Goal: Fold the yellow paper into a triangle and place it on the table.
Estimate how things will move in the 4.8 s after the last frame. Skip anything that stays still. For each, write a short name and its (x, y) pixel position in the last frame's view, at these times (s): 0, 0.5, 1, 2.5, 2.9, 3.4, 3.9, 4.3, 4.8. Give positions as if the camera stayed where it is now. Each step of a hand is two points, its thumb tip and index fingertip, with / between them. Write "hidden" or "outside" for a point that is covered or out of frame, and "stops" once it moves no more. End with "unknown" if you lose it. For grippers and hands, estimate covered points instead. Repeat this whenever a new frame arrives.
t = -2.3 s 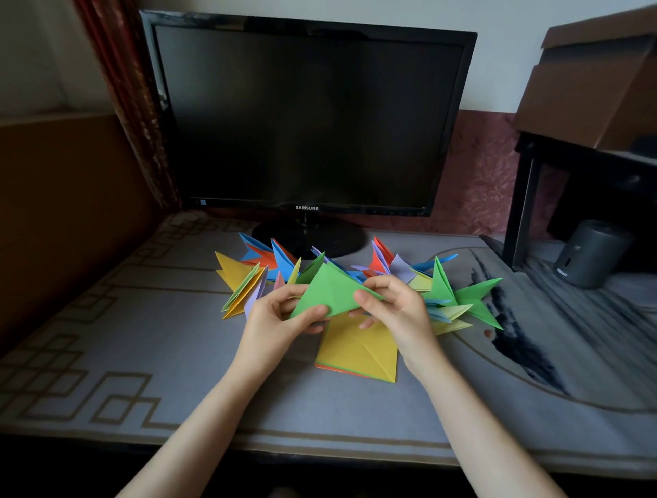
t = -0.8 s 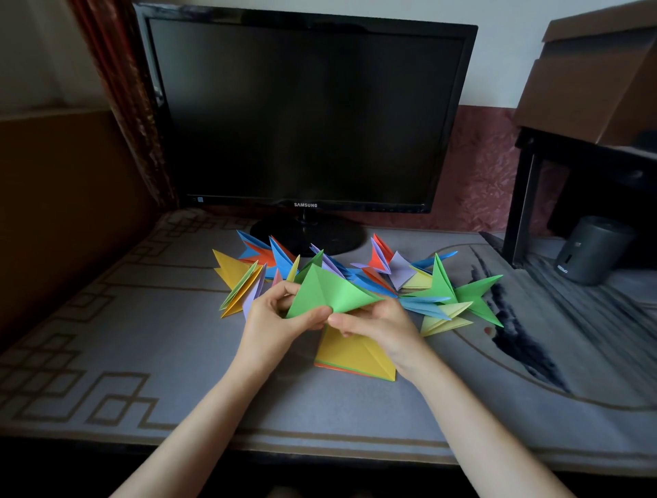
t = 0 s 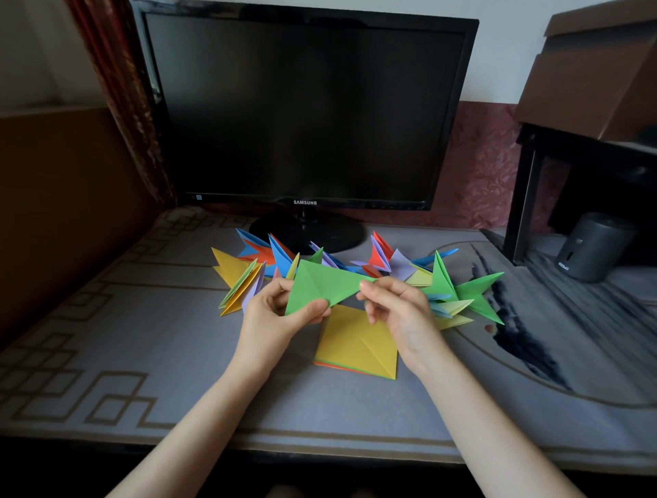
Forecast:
green origami paper: (322, 285) (330, 303) (343, 297) (324, 292) (325, 302) (330, 288) (334, 302) (329, 308) (326, 326)
left hand: (323, 306)/(314, 293) (332, 324)/(316, 311) (320, 321)/(322, 286) (315, 298)/(315, 294) (314, 301)/(322, 299) (325, 304)/(331, 300) (325, 304)/(333, 305) (318, 298)/(328, 292) (326, 306)/(336, 305)
right hand: (360, 286)/(361, 294) (337, 314)/(342, 307) (351, 302)/(359, 301) (355, 294)/(346, 278) (347, 315)/(332, 303) (337, 308)/(341, 313) (336, 304)/(340, 305) (326, 313)/(335, 317) (339, 303)/(338, 303)

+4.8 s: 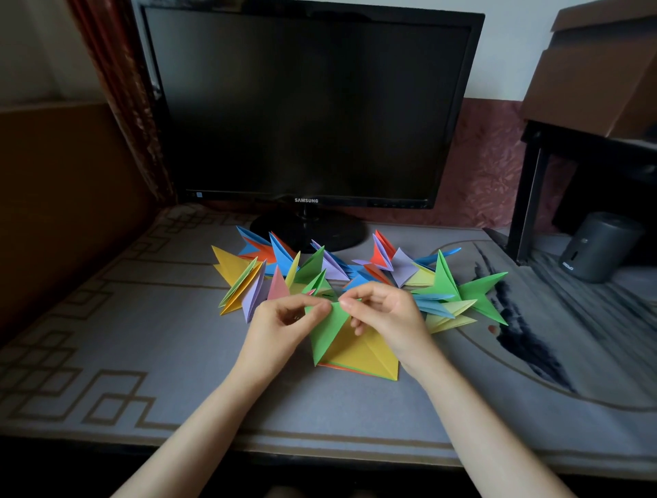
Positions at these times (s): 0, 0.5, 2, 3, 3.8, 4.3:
green origami paper: (326, 325) (328, 312) (336, 304) (315, 298) (306, 300) (316, 293)
yellow origami paper: (358, 349) (358, 349) (358, 349) (358, 349) (356, 341) (371, 318)
left hand: (327, 305)/(337, 305) (322, 301)/(325, 300) (314, 310)/(318, 308) (294, 300)/(296, 307) (293, 286)/(279, 295) (321, 307)/(327, 303)
right hand: (340, 303)/(339, 302) (346, 294)/(345, 293) (351, 298)/(350, 299) (354, 302)/(350, 309) (343, 321)/(353, 301) (380, 284)/(383, 283)

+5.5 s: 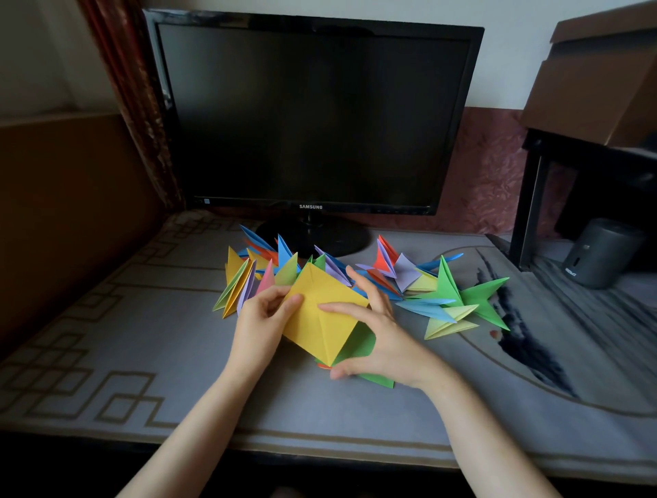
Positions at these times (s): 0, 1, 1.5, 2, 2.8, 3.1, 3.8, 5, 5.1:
yellow origami paper: (322, 313) (338, 308) (341, 312) (337, 310) (342, 300) (332, 297) (321, 287) (339, 299) (338, 299)
left hand: (299, 295)/(304, 290) (330, 314)/(330, 307) (335, 321)/(333, 310) (335, 329)/(327, 318) (327, 318)/(316, 294) (314, 304)/(296, 273) (311, 299)/(302, 300) (324, 304)/(332, 306) (330, 311)/(332, 307)
right hand: (327, 373)/(317, 307) (348, 303)/(355, 297) (350, 301)/(354, 306) (338, 327)/(344, 315) (344, 319)/(351, 311) (340, 323)/(332, 307) (329, 320)/(323, 290) (341, 313)/(347, 321) (341, 314)/(344, 320)

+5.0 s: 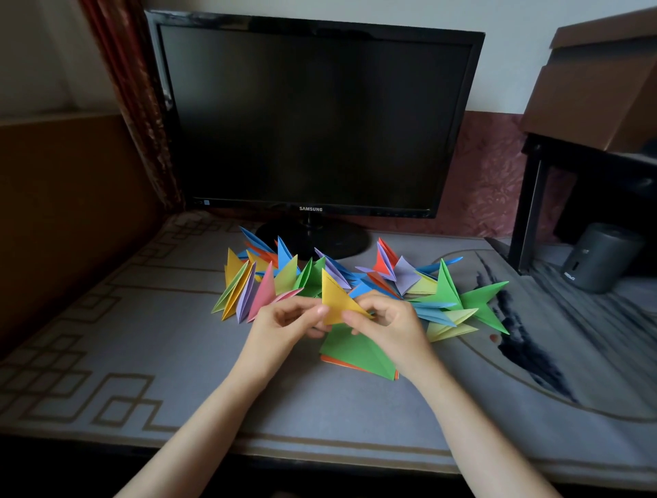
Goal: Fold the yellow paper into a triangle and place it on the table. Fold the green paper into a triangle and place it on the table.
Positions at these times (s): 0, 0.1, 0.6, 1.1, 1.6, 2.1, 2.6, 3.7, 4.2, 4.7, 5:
yellow origami paper: (339, 302) (338, 302) (340, 314) (324, 322) (333, 326) (333, 322) (340, 309) (338, 311) (310, 304) (317, 319) (330, 330)
green origami paper: (358, 350) (358, 350) (358, 350) (358, 350) (358, 350) (358, 350) (358, 350) (358, 350) (357, 342) (358, 341) (363, 335)
left hand: (324, 307)/(332, 310) (330, 315)/(332, 310) (331, 320)/(332, 318) (317, 305)/(326, 304) (330, 313)/(331, 314) (333, 320)/(329, 320) (328, 325)/(325, 324) (320, 310)/(311, 310) (299, 307)/(295, 305) (303, 309)/(292, 300) (326, 330)/(326, 323)
right hand: (341, 316)/(347, 324) (341, 317)/(344, 323) (347, 307)/(350, 308) (327, 325)/(334, 321) (346, 310)/(349, 310) (349, 308)/(351, 309) (356, 304)/(359, 304) (356, 308)/(357, 309) (350, 320)/(357, 303) (347, 328)/(362, 298) (363, 324)/(368, 289)

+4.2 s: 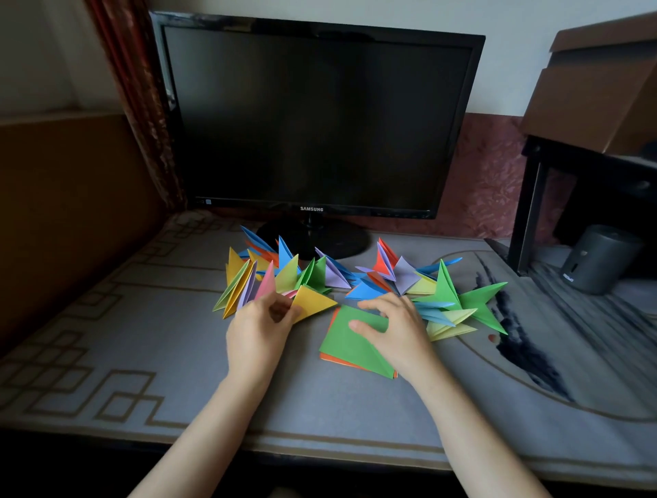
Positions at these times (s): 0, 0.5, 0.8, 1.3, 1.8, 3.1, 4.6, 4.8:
green origami paper: (315, 299) (315, 299) (315, 299) (288, 284) (303, 287) stops
yellow origami paper: (310, 303) (317, 318) (330, 329) (305, 289) (313, 305) stops
green origami paper: (356, 341) (358, 339) (362, 334) (362, 340) (353, 322) (335, 303) (336, 311) (336, 312)
left hand: (299, 306)/(295, 304) (304, 308)/(292, 299) (326, 329)/(326, 321) (330, 327)/(326, 299) (325, 307)/(330, 293) (311, 291)/(329, 295) (336, 328)/(330, 301) (340, 330)/(332, 305)
right hand: (350, 320)/(357, 302) (347, 327)/(362, 298) (363, 324)/(368, 289) (376, 317)/(364, 300) (370, 301)/(371, 286) (347, 310)/(353, 320) (353, 305)/(356, 301) (351, 305)/(354, 301)

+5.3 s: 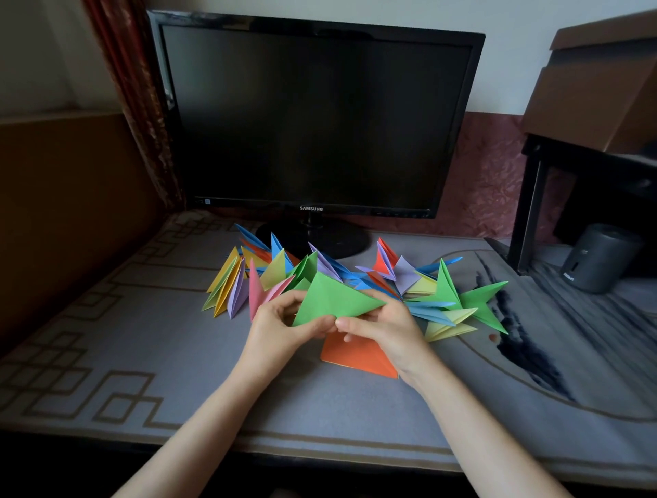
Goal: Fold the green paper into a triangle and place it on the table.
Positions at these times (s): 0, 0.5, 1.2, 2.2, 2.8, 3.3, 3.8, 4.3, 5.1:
green origami paper: (332, 300) (329, 297) (333, 313) (350, 310) (363, 288) (341, 300) (331, 304) (335, 295) (339, 310)
left hand: (332, 320)/(328, 305) (328, 317)/(324, 302) (336, 331)/(329, 314) (329, 332)/(329, 299) (299, 294)/(303, 267) (316, 303)/(322, 306) (317, 307)/(316, 302) (320, 304)/(328, 304) (324, 309)/(325, 308)
right hand: (334, 327)/(338, 301) (354, 303)/(350, 277) (347, 303)/(349, 295) (348, 319)/(354, 311) (364, 298)/(365, 292) (344, 310)/(337, 296) (373, 308)/(354, 277) (340, 318)/(341, 314) (333, 321)/(335, 310)

